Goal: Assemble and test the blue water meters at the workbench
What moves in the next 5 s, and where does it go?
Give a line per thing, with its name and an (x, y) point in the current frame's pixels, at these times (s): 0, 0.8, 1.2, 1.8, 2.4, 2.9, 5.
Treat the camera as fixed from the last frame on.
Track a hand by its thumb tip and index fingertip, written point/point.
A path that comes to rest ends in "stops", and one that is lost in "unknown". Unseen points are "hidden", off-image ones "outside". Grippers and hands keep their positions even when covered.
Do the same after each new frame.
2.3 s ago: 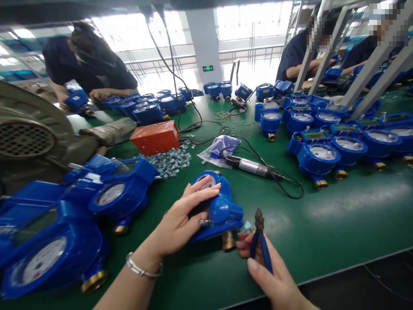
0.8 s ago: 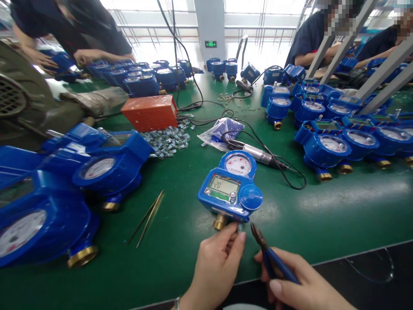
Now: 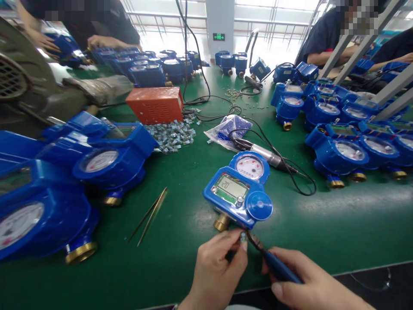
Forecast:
blue water meter: (239, 189) (239, 189) (239, 189) (248, 207) (243, 199) (243, 201) (225, 181)
blue-handled cutting pliers: (268, 256) (267, 258) (266, 260) (308, 217) (286, 195) (285, 194) (276, 206)
brass tweezers: (151, 213) (151, 213) (151, 213) (151, 213) hidden hidden (307, 244)
small pale-blue plastic seal: (243, 237) (244, 239) (241, 239) (235, 246) (183, 207) hidden hidden
left hand: (244, 245)/(252, 240) (243, 246)/(249, 246) (242, 246)/(247, 241) (234, 251)/(248, 239) (185, 210)/(181, 218) (160, 207)/(155, 194) (227, 212)/(203, 177)
right hand: (278, 294)/(268, 283) (279, 297)/(271, 285) (275, 297)/(270, 289) (290, 233)/(289, 207) (270, 207)/(272, 192) (268, 205)/(277, 185) (287, 247)/(284, 246)

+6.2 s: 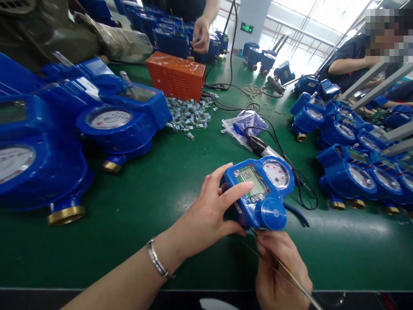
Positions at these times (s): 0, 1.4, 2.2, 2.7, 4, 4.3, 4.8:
brass tweezers: (287, 271) (299, 269) (291, 271) (300, 253) (282, 220) (306, 237) (300, 235)
left hand: (241, 228)/(252, 188) (245, 224)/(250, 188) (244, 223)/(250, 190) (244, 215)/(250, 189) (245, 220)/(245, 178) (246, 221)/(249, 184) (235, 232)/(222, 210)
right hand: (263, 250)/(258, 243) (269, 249)/(269, 233) (267, 246)/(263, 233) (269, 237)/(264, 232) (270, 218)/(264, 227) (280, 226)/(272, 227) (279, 227)/(270, 228)

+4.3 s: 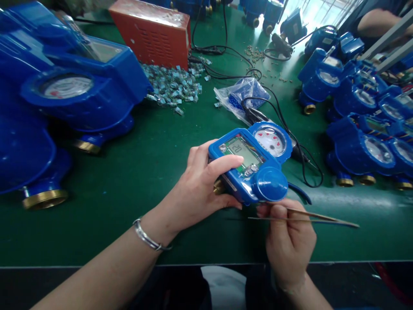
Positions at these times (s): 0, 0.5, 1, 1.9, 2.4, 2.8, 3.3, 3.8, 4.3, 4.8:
blue water meter: (250, 162) (252, 163) (251, 162) (252, 163) (247, 159) (235, 165) (221, 182) (219, 180) (219, 175) (218, 173)
brass tweezers: (305, 218) (298, 215) (295, 211) (300, 220) (341, 161) (304, 157) (306, 205) (304, 206) (306, 209) (310, 206)
left hand: (239, 201)/(239, 162) (224, 214)/(209, 191) (252, 208)/(262, 205) (240, 206)/(253, 208) (263, 214)/(265, 206) (210, 206)/(211, 200) (238, 221)/(248, 228) (243, 217)/(247, 231) (234, 202)/(246, 225) (232, 201)/(245, 221)
right hand: (276, 207)/(266, 207) (275, 208)/(265, 209) (273, 205)/(265, 208) (276, 215)/(267, 215) (330, 154)/(314, 156) (294, 155)/(277, 155) (275, 200)/(263, 199) (267, 204)/(257, 204) (261, 203)/(252, 202) (262, 199)/(251, 198)

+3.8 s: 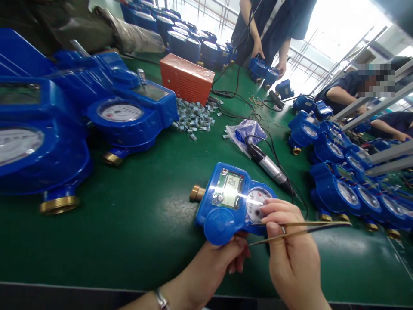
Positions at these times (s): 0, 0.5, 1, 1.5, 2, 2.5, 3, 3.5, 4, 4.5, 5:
blue water meter: (234, 202) (234, 198) (235, 196) (234, 198) (235, 198) (235, 195) (234, 195) (235, 196) (238, 197) (225, 220) (216, 207)
brass tweezers: (300, 229) (302, 230) (305, 227) (301, 220) (289, 224) (286, 209) (284, 204) (295, 202) (304, 188) (287, 278) (312, 259)
left hand: (247, 241)/(249, 256) (241, 225)/(247, 251) (240, 223)/(247, 246) (242, 224)/(249, 251) (242, 224)/(248, 247) (250, 233)/(261, 253) (246, 230)/(264, 250) (247, 227)/(265, 244) (245, 234)/(247, 244) (204, 199)/(195, 212) (210, 176)/(201, 190)
right hand: (272, 226)/(265, 225) (268, 224)/(261, 223) (269, 221)/(261, 219) (269, 222)/(263, 222) (261, 219)/(255, 224) (264, 215)/(256, 216) (266, 214)/(255, 215) (272, 211)/(264, 215) (294, 189)/(283, 194) (264, 277)/(250, 277) (259, 247)/(248, 251)

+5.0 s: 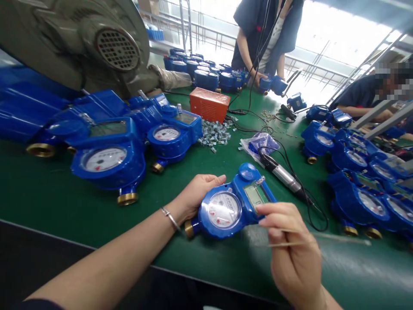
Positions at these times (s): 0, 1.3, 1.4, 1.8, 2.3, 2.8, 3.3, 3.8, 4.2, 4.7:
brass tweezers: (310, 239) (276, 207) (276, 208) (274, 207) (255, 205) (255, 196) (252, 191) (327, 201) (305, 218) (298, 221)
left hand: (228, 179)/(221, 190) (249, 250)/(247, 262) (247, 246)/(240, 264) (238, 240)/(233, 261) (236, 238)/(238, 247) (248, 228)/(254, 232) (247, 226)/(253, 231) (251, 229)/(257, 228) (261, 220)/(268, 220) (264, 220)/(270, 219)
right hand: (267, 231)/(257, 231) (255, 212)/(247, 217) (256, 210)/(247, 216) (254, 213)/(245, 218) (241, 209)/(238, 220) (242, 206)/(239, 216) (244, 202)/(241, 214) (305, 201)/(293, 204) (282, 215)/(274, 212) (278, 216)/(270, 213)

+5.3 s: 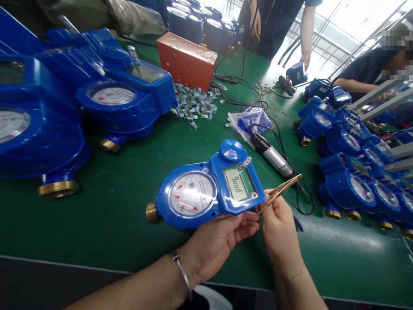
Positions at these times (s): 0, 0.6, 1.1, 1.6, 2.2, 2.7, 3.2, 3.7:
brass tweezers: (279, 191) (296, 207) (295, 230) (284, 196) (277, 193) (274, 192) (296, 207) (283, 196)
right hand: (264, 197)/(257, 203) (270, 207)/(262, 208) (264, 216)/(257, 211) (264, 203)/(257, 209) (263, 196)/(256, 204) (261, 195)/(257, 209) (270, 207)/(261, 210) (266, 200)/(259, 210)

